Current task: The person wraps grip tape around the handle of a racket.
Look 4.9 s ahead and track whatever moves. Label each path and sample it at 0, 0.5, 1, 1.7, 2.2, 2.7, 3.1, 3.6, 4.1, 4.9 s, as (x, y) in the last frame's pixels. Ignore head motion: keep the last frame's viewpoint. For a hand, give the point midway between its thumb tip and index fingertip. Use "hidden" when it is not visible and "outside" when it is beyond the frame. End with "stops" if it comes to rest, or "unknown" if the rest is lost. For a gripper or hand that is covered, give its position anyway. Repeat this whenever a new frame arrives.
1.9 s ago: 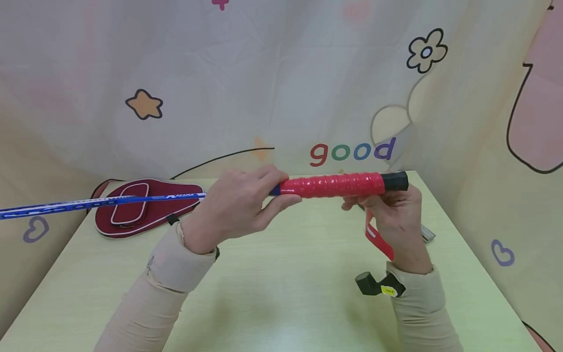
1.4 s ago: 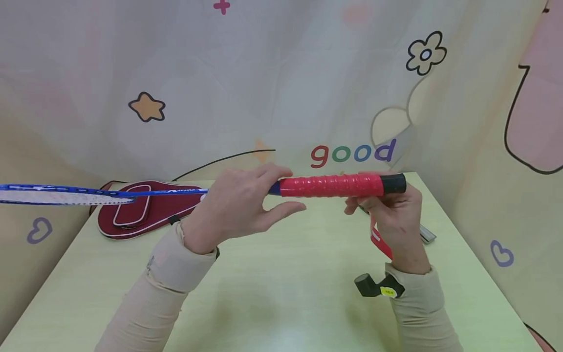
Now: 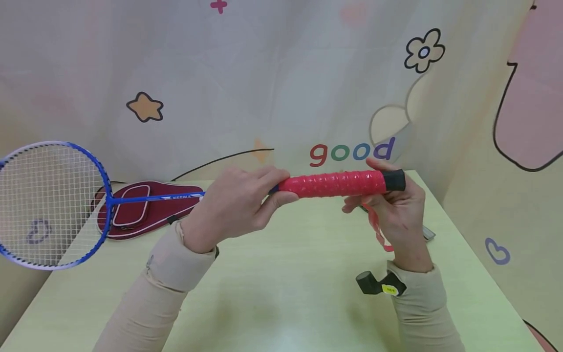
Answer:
right hand: (364, 176) (365, 184) (365, 185) (366, 178) (366, 180) (367, 181) (369, 179) (373, 187) (375, 183) (377, 191)

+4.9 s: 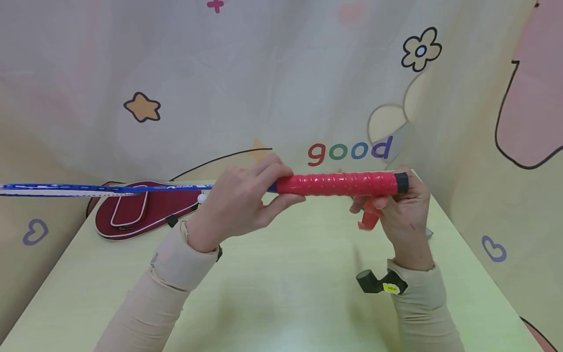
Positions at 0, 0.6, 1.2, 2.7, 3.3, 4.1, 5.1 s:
right hand: (373, 190) (375, 185) (368, 182) (372, 183) (376, 176) stops

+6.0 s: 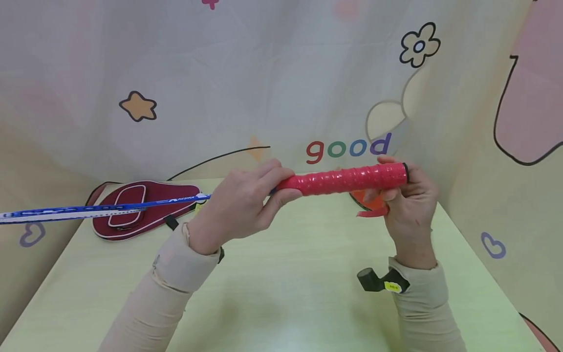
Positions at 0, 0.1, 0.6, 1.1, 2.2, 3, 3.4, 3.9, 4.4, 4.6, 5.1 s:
right hand: (382, 175) (380, 176) (378, 173) (385, 175) (372, 171) (377, 175) (372, 172) (372, 174) (373, 174) (376, 165) (375, 173)

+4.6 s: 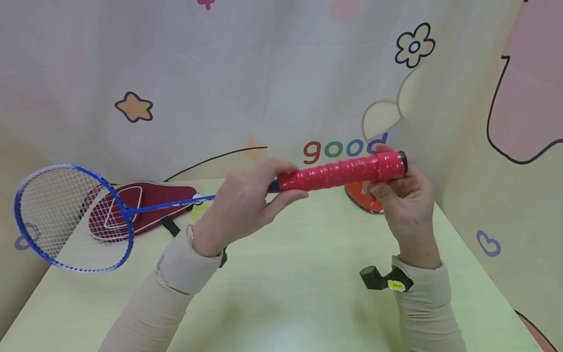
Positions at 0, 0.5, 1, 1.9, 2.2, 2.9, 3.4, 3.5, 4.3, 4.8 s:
red grip tape: (343, 172) (345, 180) (346, 179) (349, 183) (345, 182) (346, 181) (345, 184) (345, 184) (341, 182) (335, 190)
left hand: (302, 186) (303, 193) (303, 194) (306, 196) (306, 196) (305, 195) (304, 195) (307, 194) (302, 194) (300, 202)
right hand: (371, 166) (371, 173) (373, 172) (379, 174) (377, 167) (374, 169) (370, 173) (370, 174) (361, 176) (370, 172)

